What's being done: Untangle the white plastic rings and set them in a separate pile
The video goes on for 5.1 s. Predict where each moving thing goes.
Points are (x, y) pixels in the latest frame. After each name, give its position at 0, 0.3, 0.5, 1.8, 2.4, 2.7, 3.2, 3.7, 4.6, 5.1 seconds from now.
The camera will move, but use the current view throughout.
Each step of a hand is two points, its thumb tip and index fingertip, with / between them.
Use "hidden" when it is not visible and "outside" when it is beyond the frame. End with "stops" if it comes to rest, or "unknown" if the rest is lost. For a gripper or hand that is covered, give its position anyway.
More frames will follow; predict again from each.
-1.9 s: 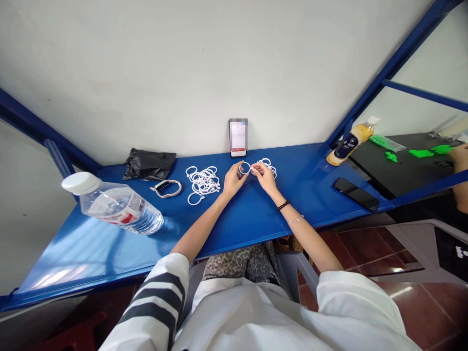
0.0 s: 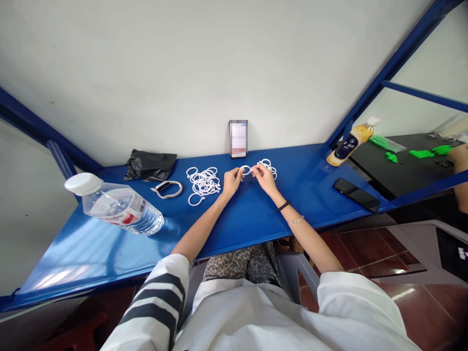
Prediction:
left hand: (245, 167)/(246, 173) (243, 167)/(244, 176) (245, 168)/(246, 178) (245, 168)/(246, 173) (247, 170)/(246, 173) (249, 172)/(248, 175) (250, 175)/(249, 176) (251, 175)/(246, 163) (251, 175)/(246, 165) (250, 172)/(245, 177)

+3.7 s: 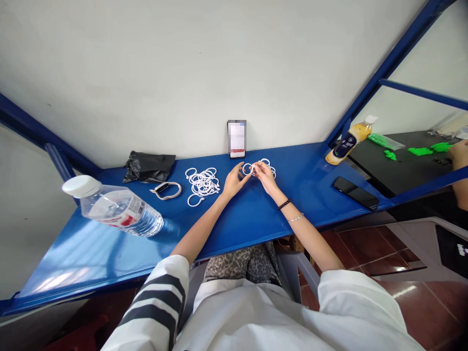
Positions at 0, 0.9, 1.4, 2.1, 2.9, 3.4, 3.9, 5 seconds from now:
left hand: (250, 175)/(245, 163) (250, 175)/(245, 165) (249, 172)/(245, 177) (247, 171)/(242, 176) (247, 172)/(243, 168) (246, 171)/(246, 170) stops
right hand: (255, 165)/(252, 167) (253, 167)/(251, 166) (251, 168)/(250, 170) (249, 169)/(249, 171) (247, 172)/(250, 171) (245, 173)/(246, 174) (248, 171)/(246, 173) (248, 170)/(247, 171)

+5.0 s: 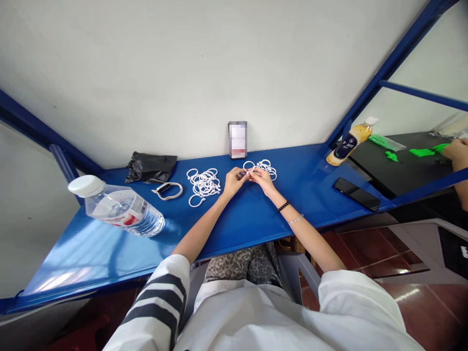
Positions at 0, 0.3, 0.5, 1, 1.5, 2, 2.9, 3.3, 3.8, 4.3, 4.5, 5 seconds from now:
left hand: (251, 174)/(248, 173) (250, 174)/(248, 173) (251, 174)/(248, 173) (249, 174)/(248, 174) (249, 173)/(248, 174) (247, 171)/(247, 174) (249, 172)/(248, 176) (250, 174)/(249, 176) (247, 171)/(247, 173) (246, 172)/(247, 175) (240, 172)/(243, 172) (229, 174)/(232, 171)
right hand: (249, 171)/(248, 171) (248, 171)/(248, 171) (248, 172)/(248, 172) (248, 171)/(248, 172) (248, 171)/(248, 172) (249, 171)/(252, 165) (253, 167)/(250, 171) (253, 166)/(251, 171) (251, 168)/(250, 172) (254, 166)/(253, 171) (263, 162)/(260, 165) (263, 165)/(261, 166)

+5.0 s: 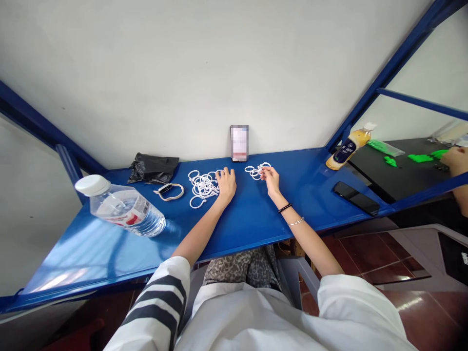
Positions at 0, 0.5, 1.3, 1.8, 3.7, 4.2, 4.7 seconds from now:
white plastic ring: (221, 175) (248, 175) (244, 177) (243, 179) (251, 176) stops
left hand: (230, 176)/(233, 173) (247, 177)/(253, 175) (249, 178)/(248, 170) (244, 176)/(246, 170) unknown
right hand: (264, 167)/(262, 169) (255, 173)/(252, 171) (248, 182)/(242, 180) (246, 181)/(244, 181) (252, 171)/(257, 177) (251, 171)/(252, 175) (251, 173)/(248, 172)

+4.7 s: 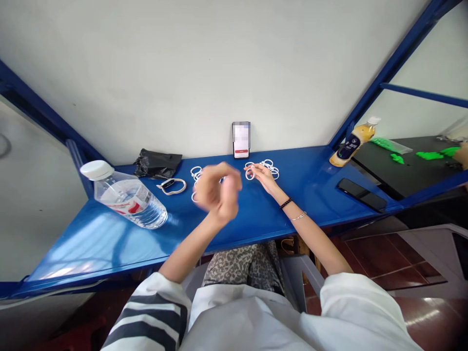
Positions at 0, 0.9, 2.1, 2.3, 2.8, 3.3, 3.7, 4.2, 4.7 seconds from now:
left hand: (237, 169)/(241, 171) (249, 177)/(244, 168) (247, 180)/(245, 169) (247, 180)/(244, 170) (248, 181)/(244, 172) (249, 176)/(245, 172) (246, 170)/(248, 178) (241, 167)/(246, 180) (244, 172)/(247, 178)

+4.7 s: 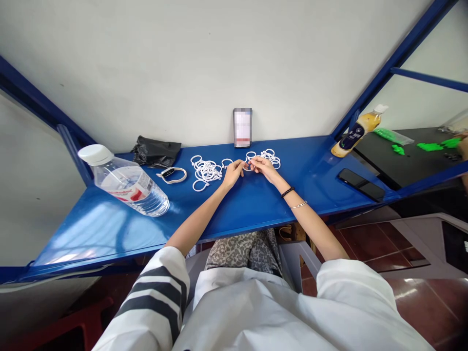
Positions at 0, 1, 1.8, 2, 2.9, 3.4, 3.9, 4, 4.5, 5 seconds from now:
right hand: (251, 161)/(249, 164) (252, 160)/(254, 167) (250, 164)/(254, 170) (250, 162)/(253, 168) (245, 169)/(247, 169) (244, 173)/(243, 163) (243, 174)/(243, 165) (243, 174)/(243, 165) (242, 172)/(248, 163) (244, 168)/(250, 162)

